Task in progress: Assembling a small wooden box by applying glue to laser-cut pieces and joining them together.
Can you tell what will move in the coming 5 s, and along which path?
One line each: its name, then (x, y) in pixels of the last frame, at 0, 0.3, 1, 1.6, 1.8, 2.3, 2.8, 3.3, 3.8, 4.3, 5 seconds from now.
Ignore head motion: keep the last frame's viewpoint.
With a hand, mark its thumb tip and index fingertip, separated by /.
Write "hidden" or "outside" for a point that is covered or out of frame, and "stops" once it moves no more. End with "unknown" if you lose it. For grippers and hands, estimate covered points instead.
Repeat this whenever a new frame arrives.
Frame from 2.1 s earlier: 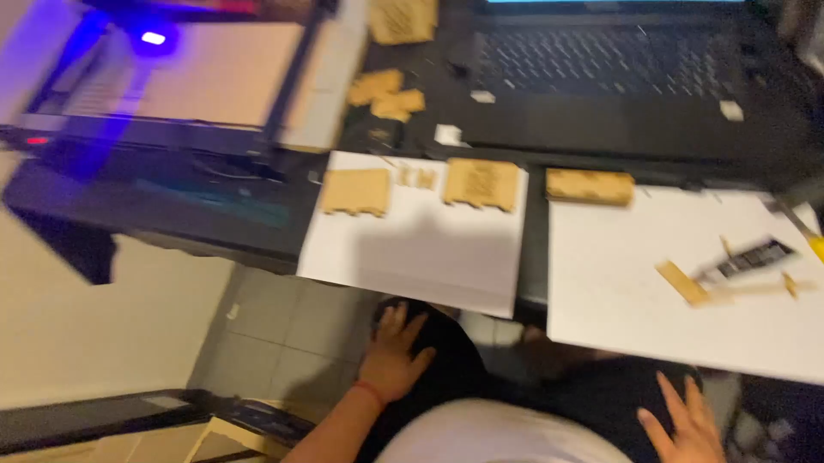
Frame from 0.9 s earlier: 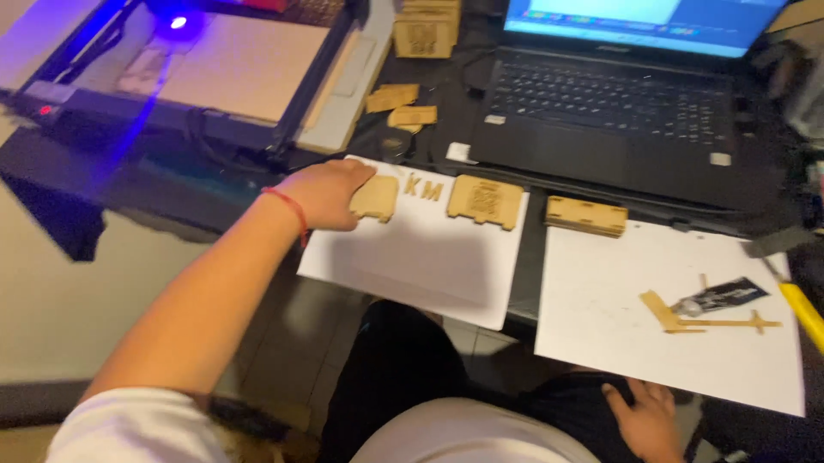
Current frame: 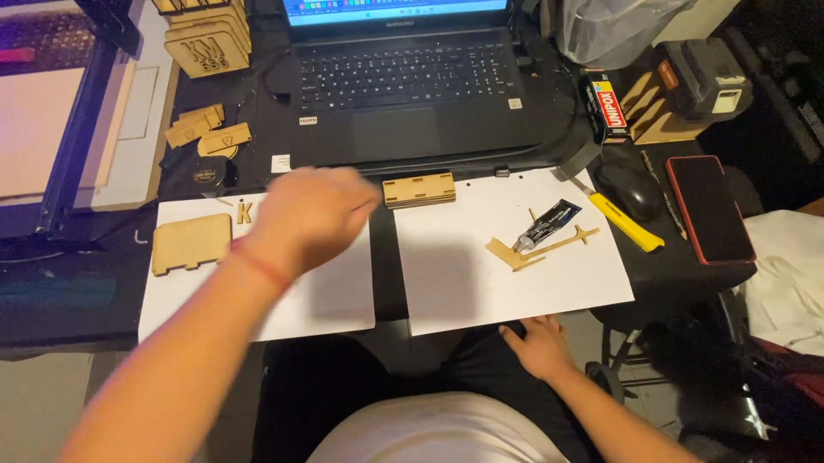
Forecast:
slotted wooden strip: (418, 186) (421, 184) (459, 190) (462, 228) (450, 231) (450, 252) (450, 262) stops
slotted wooden strip: hidden hidden hidden (420, 189) (420, 189) (420, 189) (420, 189) (420, 189) (420, 189) (423, 191) (468, 191)
left hand: (366, 200)/(347, 222) (406, 202)/(406, 181) (444, 209)/(449, 185) (439, 221)/(459, 236) (430, 244)/(443, 232) (426, 259)/(439, 251) (428, 280)/(432, 259) (412, 277)/(432, 247) (402, 201)/(405, 195) (405, 200)/(416, 187) (443, 207)/(473, 158)
right hand: (503, 328)/(513, 309) (511, 328)/(521, 305) (508, 326)/(520, 302) (508, 328)/(517, 306) (508, 328)/(517, 307) (509, 330)/(519, 307) (511, 331)/(520, 309) (510, 330)/(519, 309) (506, 328)/(511, 317) (507, 328)/(515, 327) (508, 328)/(514, 302)

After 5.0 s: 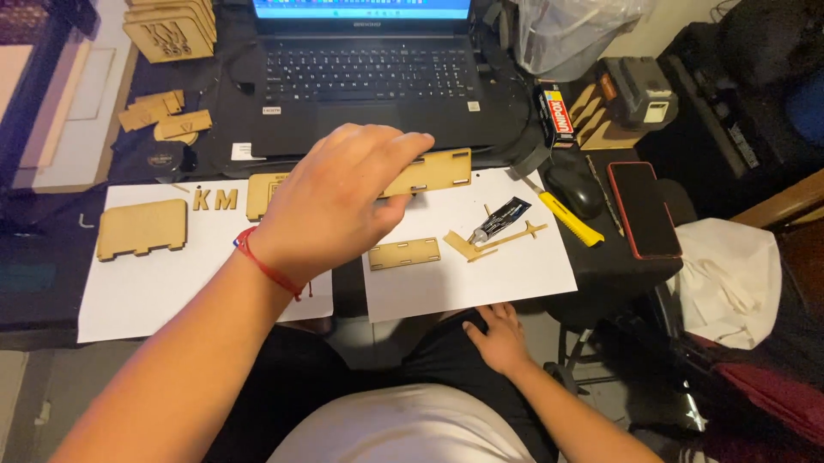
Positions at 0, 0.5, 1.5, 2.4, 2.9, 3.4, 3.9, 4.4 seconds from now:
slotted wooden strip: (418, 174) (434, 188) (445, 300) (450, 270) (470, 277) (458, 278) (449, 279) (403, 224)
left hand: (396, 189)/(424, 143) (406, 194)/(430, 191) (456, 304)/(446, 311) (385, 277)/(417, 252) (413, 320)/(404, 266) (400, 315)/(395, 267) (390, 309)/(388, 269) (372, 242)/(375, 214)
right hand: (466, 323)/(473, 298) (467, 325)/(473, 302) (482, 318)/(480, 275) (515, 279)/(494, 244) (518, 294)/(535, 282) (505, 298)/(523, 284) (495, 297)/(512, 286) (452, 252)/(449, 228)

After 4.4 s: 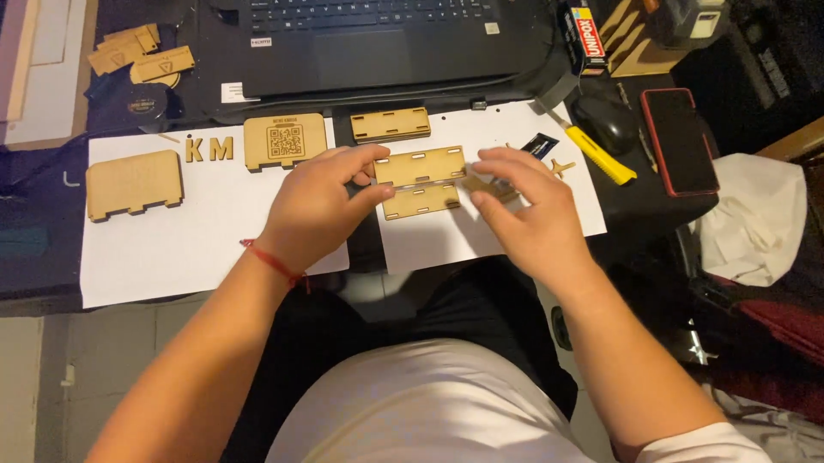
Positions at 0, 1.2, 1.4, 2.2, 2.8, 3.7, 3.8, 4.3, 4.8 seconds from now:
slotted wooden strip: (420, 166) (414, 166) (415, 166) (411, 167) (401, 167) stops
black glue tube: (536, 148) (536, 148) (536, 148) (527, 149) (476, 190) (475, 182) (475, 182) (462, 166) (445, 172)
left hand: (388, 188)/(388, 156) (385, 181)/(384, 159) (384, 177)/(385, 160) (380, 180)/(380, 168) (395, 179)/(391, 154) (451, 199)/(444, 198) (452, 202)/(439, 209) (435, 173)/(396, 196) (430, 188)/(381, 188)
right hand: (477, 194)/(475, 167) (425, 249)/(423, 212) (492, 194)/(464, 172) (530, 154)/(525, 145) (483, 203)/(482, 175) (510, 164)/(507, 201) (512, 163)/(516, 207) (473, 141)/(482, 192) (459, 149)/(476, 197)

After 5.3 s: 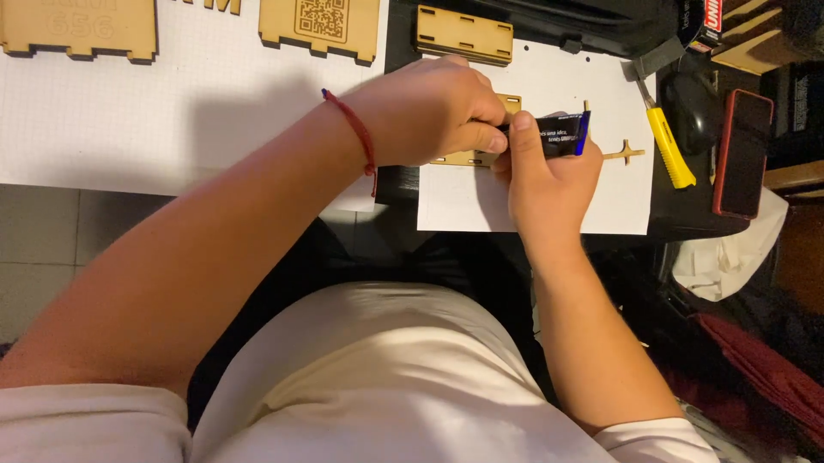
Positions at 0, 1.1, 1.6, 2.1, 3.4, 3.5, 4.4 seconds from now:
black glue tube: (543, 134) (528, 141) (539, 141) (559, 144) (583, 135) (578, 138) (557, 140)
left hand: (502, 141)/(461, 147) (440, 163)/(426, 136) stops
right hand: (523, 112)/(509, 157) (542, 118)/(509, 165) (549, 119)/(521, 167) (570, 123)/(541, 177) (597, 111)/(570, 161) (592, 114)/(572, 165) (562, 127)/(542, 144)

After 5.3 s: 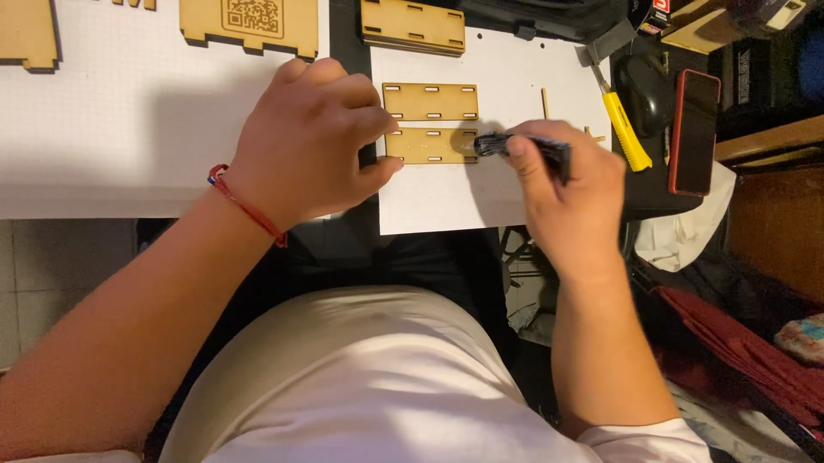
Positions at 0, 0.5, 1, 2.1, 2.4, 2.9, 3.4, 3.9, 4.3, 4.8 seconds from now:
black glue tube: (519, 148) (562, 113) (489, 125) (456, 92) (424, 103) (505, 128) (653, 142) (533, 122) (529, 129) (539, 124)
long wooden stick with crosspiece: (592, 136) (592, 136) (592, 136) (592, 136) (592, 136) (592, 136) (592, 136) (592, 136) (592, 136) (622, 149)
left hand: (398, 159)/(382, 136) (399, 162)/(382, 136) (398, 165)/(379, 134) (395, 165)/(380, 131) (394, 163)/(376, 132) (396, 161)/(385, 126) (398, 160)/(396, 122) (400, 155)/(394, 124) (395, 161)/(395, 130) (392, 162)/(388, 131)
right hand: (513, 141)/(521, 132) (560, 90)/(552, 100) (481, 109)/(478, 117) (442, 88)/(461, 107) (415, 105)/(448, 102) (506, 139)/(462, 123) (654, 192)/(656, 182) (561, 111)/(536, 104) (551, 133)/(528, 116) (588, 150)/(578, 138)

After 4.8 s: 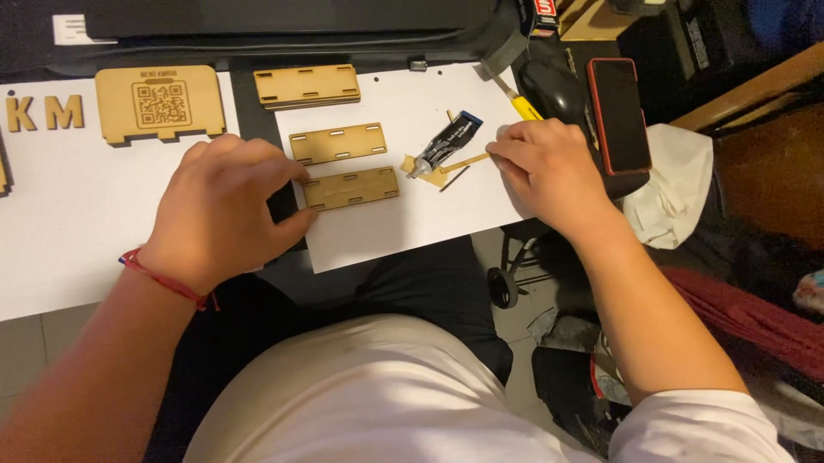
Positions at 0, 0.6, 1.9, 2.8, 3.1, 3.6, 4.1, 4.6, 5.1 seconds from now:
slotted wooden strip: (350, 188) (347, 183) (334, 183) (323, 182) (330, 196) (362, 254) (357, 278) (346, 300) (337, 300)
long wooden stick with crosspiece: (479, 158) hidden (461, 87) (503, 179) (525, 227) (571, 356) (546, 462) outside outside
left hand: (308, 208)/(299, 182) (312, 212)/(294, 186) (301, 215)/(282, 200) (293, 211)/(277, 181) (299, 230)/(271, 189) (302, 302)/(267, 246) (319, 335)/(283, 279) (320, 372)/(274, 317) (319, 376)/(271, 330)
right hand: (502, 157)/(489, 148) (560, 205)/(550, 214) (457, 105)/(482, 117) (496, 147)/(509, 151) (442, 219)/(488, 240) (441, 240)/(500, 276) (464, 254)/(501, 286) (466, 319)/(443, 298) (458, 329)/(435, 315)

